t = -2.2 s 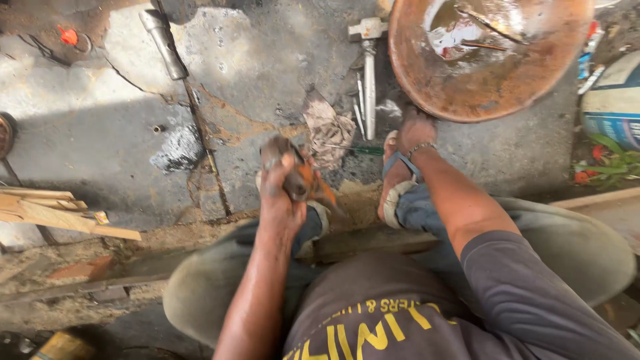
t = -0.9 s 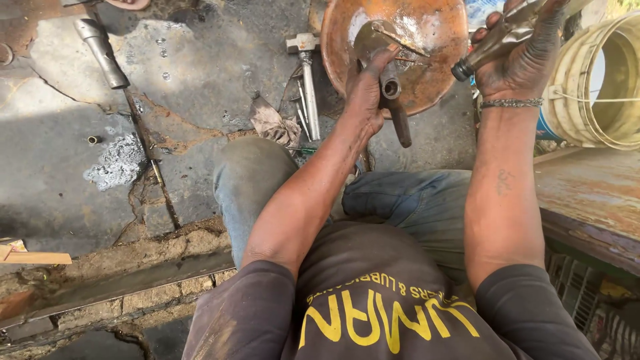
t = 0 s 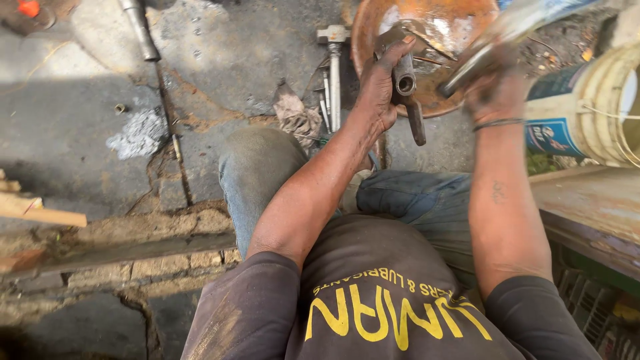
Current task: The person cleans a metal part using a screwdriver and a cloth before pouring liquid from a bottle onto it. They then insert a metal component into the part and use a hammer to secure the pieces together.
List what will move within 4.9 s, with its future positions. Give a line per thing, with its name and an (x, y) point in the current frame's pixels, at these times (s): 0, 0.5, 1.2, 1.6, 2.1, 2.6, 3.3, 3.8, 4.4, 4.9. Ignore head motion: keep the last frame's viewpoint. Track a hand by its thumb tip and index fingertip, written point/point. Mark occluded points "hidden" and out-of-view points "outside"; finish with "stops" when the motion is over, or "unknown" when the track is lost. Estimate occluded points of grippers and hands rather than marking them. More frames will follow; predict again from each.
orange and brown metal bracket part: (403, 78) (266, 147) (273, 122) (290, 110) (287, 101) (296, 131) (278, 135) (237, 152) (237, 152) (272, 137)
small clear bottle with dark neck: (485, 55) (309, 89) hidden hidden hidden (262, 84) stops
plastic bottle with green label: hidden outside outside outside outside (124, 283) (230, 62) (266, 92) (310, 79) (387, 73)
green bottle cap: hidden hidden outside outside outside (109, 312) (213, 57) (228, 66) (207, 73) (146, 107)
left hand: (406, 45)/(407, 43) (276, 108)/(267, 99) (171, 249)/(112, 242) outside outside unknown
right hand: (508, 35)/(493, 30) (308, 116)/(304, 106) (289, 120)/(298, 121) (306, 110)/(309, 114) (297, 109)/(299, 113) (296, 132)/(299, 137) (296, 147)/(306, 135) (260, 112)/(272, 69) (300, 112)/(317, 66) (360, 82)/(414, 34)

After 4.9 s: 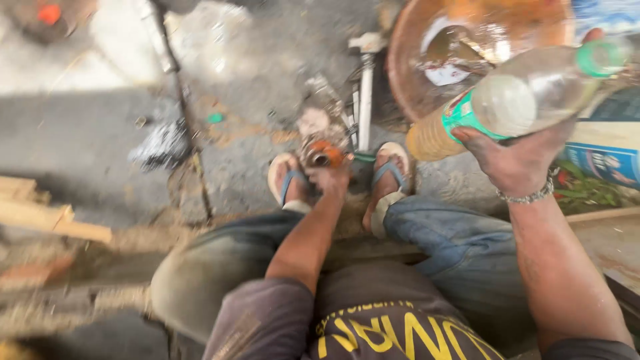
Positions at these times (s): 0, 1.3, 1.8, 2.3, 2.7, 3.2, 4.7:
orange and brown metal bracket part: (324, 156) (458, 105) (483, 75) (482, 64) (492, 66) (500, 70) (505, 75)
plastic bottle with green label: (495, 108) (627, 184) (545, 187) (552, 185) (554, 185) (565, 181) (575, 195)
left hand: (328, 138)/(296, 150) (443, 49)/(452, 59) (501, 47)/(488, 62) (504, 43)/(492, 58) (505, 52)/(503, 61) (485, 39)/(509, 49) (490, 43)/(526, 49)
right hand: (466, 122)/(547, 68) outside (495, 127)/(501, 96) (507, 121)/(506, 94) (511, 114)/(512, 88) (534, 103)/(537, 80) (517, 123)/(514, 90)

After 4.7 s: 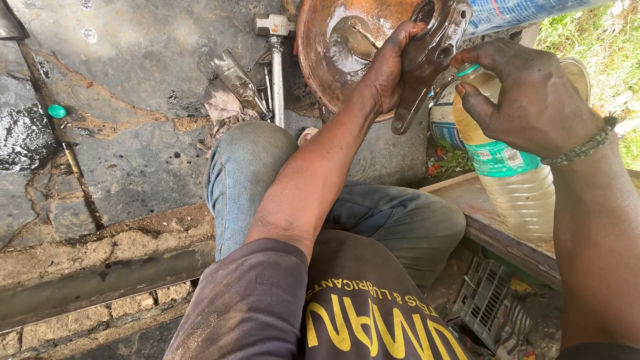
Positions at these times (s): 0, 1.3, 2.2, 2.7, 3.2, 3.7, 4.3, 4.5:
orange and brown metal bracket part: (432, 55) (380, 74) (388, 57) (362, 72) (379, 62) (388, 58) (390, 65) (395, 56)
plastic bottle with green label: (505, 155) (399, 150) (373, 145) stops
thin orange stick tool: hidden (412, 75) hidden hidden (443, 64) (427, 63) (425, 71) (422, 68)
left hand: (416, 25)/(440, 35) (367, 32)/(373, 35) (370, 34)/(375, 41) (350, 50)/(355, 57) (365, 40)/(374, 48) (379, 39)/(389, 49) (386, 40)/(390, 47) (384, 36)/(392, 45)
right hand: (463, 92)/(460, 61) (429, 145)/(440, 140) (401, 81)/(399, 81) (373, 67)/(372, 67) (457, 86)/(462, 71) (443, 76)/(445, 74) (438, 88)/(439, 81) (447, 82)/(443, 74)

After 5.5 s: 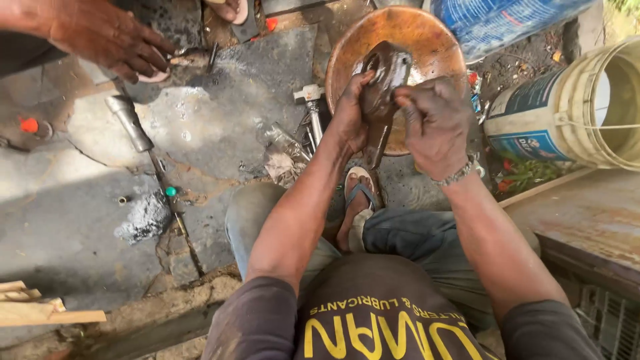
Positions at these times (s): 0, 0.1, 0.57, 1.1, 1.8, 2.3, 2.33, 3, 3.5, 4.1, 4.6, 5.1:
orange and brown metal bracket part: (382, 88) (382, 87) (379, 95) (374, 85) (379, 77) (376, 94) (378, 95) (386, 93) (379, 103) (380, 84) (380, 95) (388, 84)
thin orange stick tool: (394, 96) (400, 98) (392, 110) hidden hidden (390, 106) (393, 108) (401, 98) (393, 115) (394, 107) (396, 101) (397, 98)
right hand: (418, 89)/(415, 89) (407, 96)/(405, 86) (400, 113)/(391, 104) (402, 101)/(400, 89) (400, 97)/(408, 96) (398, 105)/(401, 106) (394, 105)/(399, 104) (407, 85)/(416, 90) (400, 106)/(408, 110) (400, 104)/(412, 112) (417, 83)/(421, 78) (407, 102)/(408, 96)

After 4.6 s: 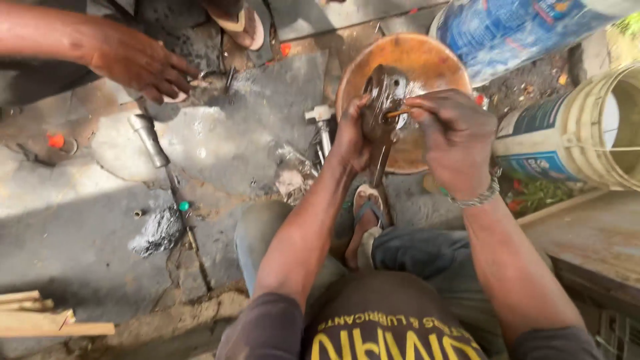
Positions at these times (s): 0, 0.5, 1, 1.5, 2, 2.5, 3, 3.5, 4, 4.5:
orange and brown metal bracket part: (384, 108) (392, 97) (382, 100) (386, 100) (387, 99) (381, 99) (385, 106) (384, 98) (382, 100) (381, 107)
right hand: (418, 96)/(422, 92) (409, 114)/(409, 109) (405, 121)/(413, 119) (393, 124)/(408, 125) (392, 119)/(400, 124) (401, 111)/(415, 124) (407, 104)/(413, 109) (397, 120)/(402, 129) (392, 111)/(406, 122) (412, 83)/(428, 98)

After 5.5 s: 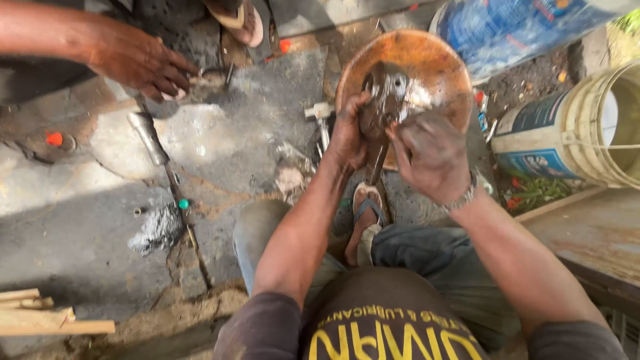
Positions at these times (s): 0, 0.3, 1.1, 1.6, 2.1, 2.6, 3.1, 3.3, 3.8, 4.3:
orange and brown metal bracket part: (382, 105) (380, 110) (375, 113) (381, 110) (384, 110) (386, 109) (393, 102) (404, 107) stops
thin orange stick tool: (392, 125) (394, 128) (396, 129) (394, 128) (391, 129) (401, 123) (455, 153) (437, 161) (445, 170) hidden
left hand: (365, 98)/(375, 103) (366, 99)/(377, 103) (358, 99)/(372, 100) (362, 99)/(374, 101) (363, 103)/(379, 103) (366, 101)/(387, 103) (407, 111)/(380, 87) (408, 126)/(393, 87) (410, 124)/(393, 85) (417, 125)/(394, 90)
right hand: (397, 136)/(405, 146) (393, 134)/(404, 143) (402, 125)/(411, 121) (403, 140)/(408, 141) (388, 134)/(404, 149) (399, 128)/(409, 130) (487, 155)/(487, 161) (466, 164)/(465, 167) (444, 169)/(448, 169) (415, 196)/(419, 190)

